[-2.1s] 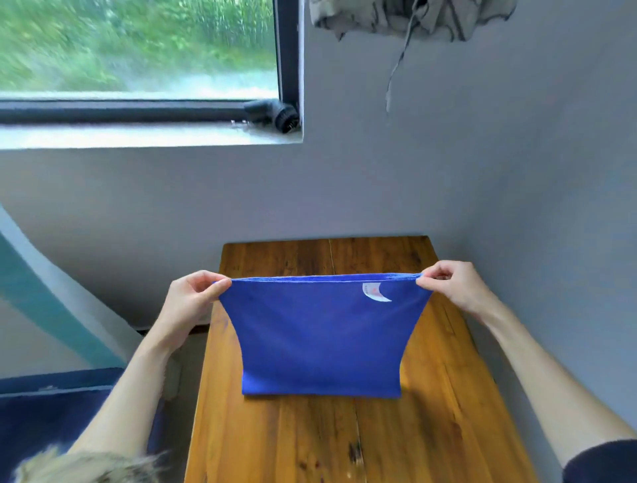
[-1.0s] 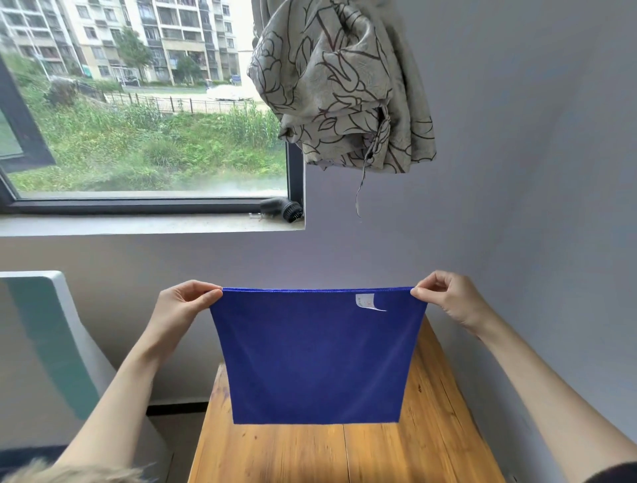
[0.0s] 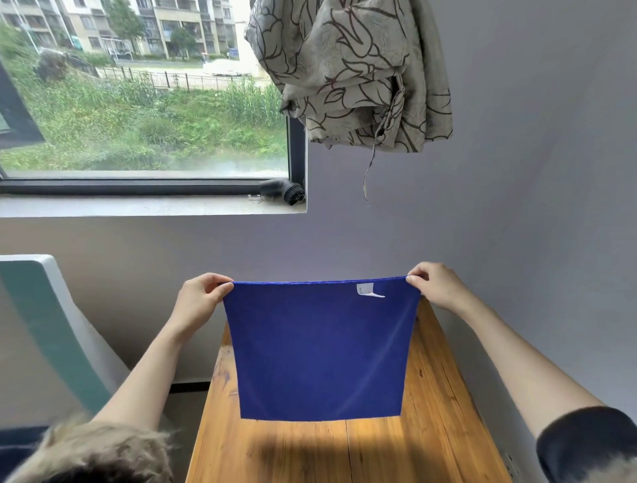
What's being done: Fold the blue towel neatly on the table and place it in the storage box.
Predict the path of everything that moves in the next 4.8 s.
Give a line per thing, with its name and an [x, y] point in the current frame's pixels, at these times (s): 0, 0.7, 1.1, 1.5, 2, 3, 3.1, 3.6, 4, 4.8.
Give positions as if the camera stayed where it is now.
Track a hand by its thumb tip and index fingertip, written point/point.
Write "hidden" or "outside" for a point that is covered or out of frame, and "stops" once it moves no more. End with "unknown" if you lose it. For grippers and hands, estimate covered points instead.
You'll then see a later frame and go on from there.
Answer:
blue towel: [320, 351] [323, 396] [334, 478] [333, 457] [332, 454] [331, 460] [331, 460] [331, 460] [335, 460] [322, 438]
left hand: [229, 285]/[235, 285] [241, 415]/[246, 417] [247, 461]/[249, 460] [260, 406]/[261, 407] [262, 401]/[265, 401] [319, 433]/[316, 407] [313, 433]/[310, 406] [279, 439]/[281, 417] [257, 451]/[246, 447] [259, 421]/[258, 412]
right hand: [409, 275]/[407, 281] [418, 404]/[416, 406] [422, 459]/[421, 466] [405, 418]/[405, 420] [400, 405]/[399, 407] [337, 442]/[343, 414] [347, 437]/[353, 410] [365, 444]/[376, 421] [309, 472]/[311, 440] [299, 444]/[303, 420]

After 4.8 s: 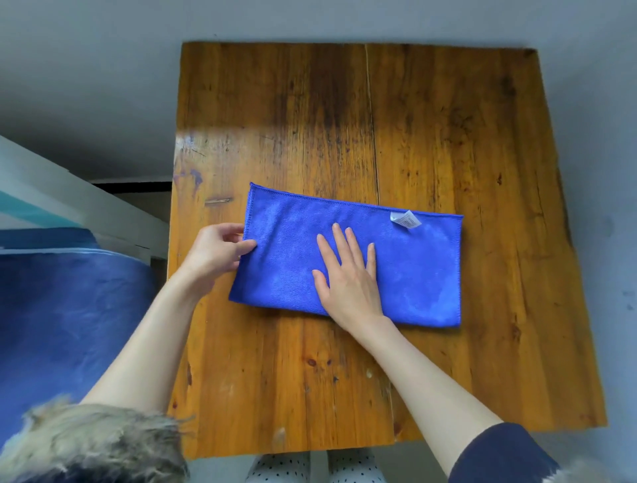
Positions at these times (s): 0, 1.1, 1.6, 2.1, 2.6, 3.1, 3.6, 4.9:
blue towel: [348, 261] [405, 263] [409, 263] [412, 263] [414, 263] [414, 263] [407, 264] [404, 252]
left hand: [256, 242]/[252, 228] [447, 262]/[444, 244] [420, 248]/[433, 232] [414, 267]/[401, 231] [407, 248]/[403, 215] [386, 247]/[365, 218] [371, 254]/[353, 242] [339, 258]/[328, 241]
right hand: [316, 269]/[321, 238] [470, 303]/[453, 290] [458, 272]/[452, 280] [458, 266]/[459, 277] [425, 245]/[430, 214] [460, 247]/[463, 219] [443, 256]/[446, 265] [466, 220]/[454, 199]

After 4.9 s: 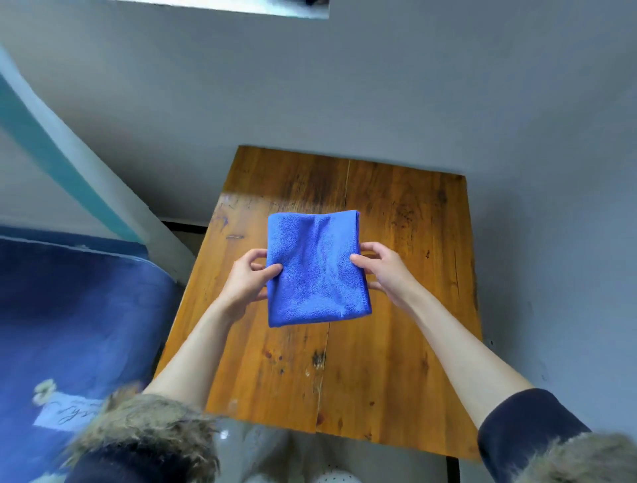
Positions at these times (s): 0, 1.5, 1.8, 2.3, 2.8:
blue towel: [317, 268] outside outside outside outside
left hand: [281, 264]/[277, 255] outside outside outside outside
right hand: [351, 255]/[353, 247] outside outside outside outside

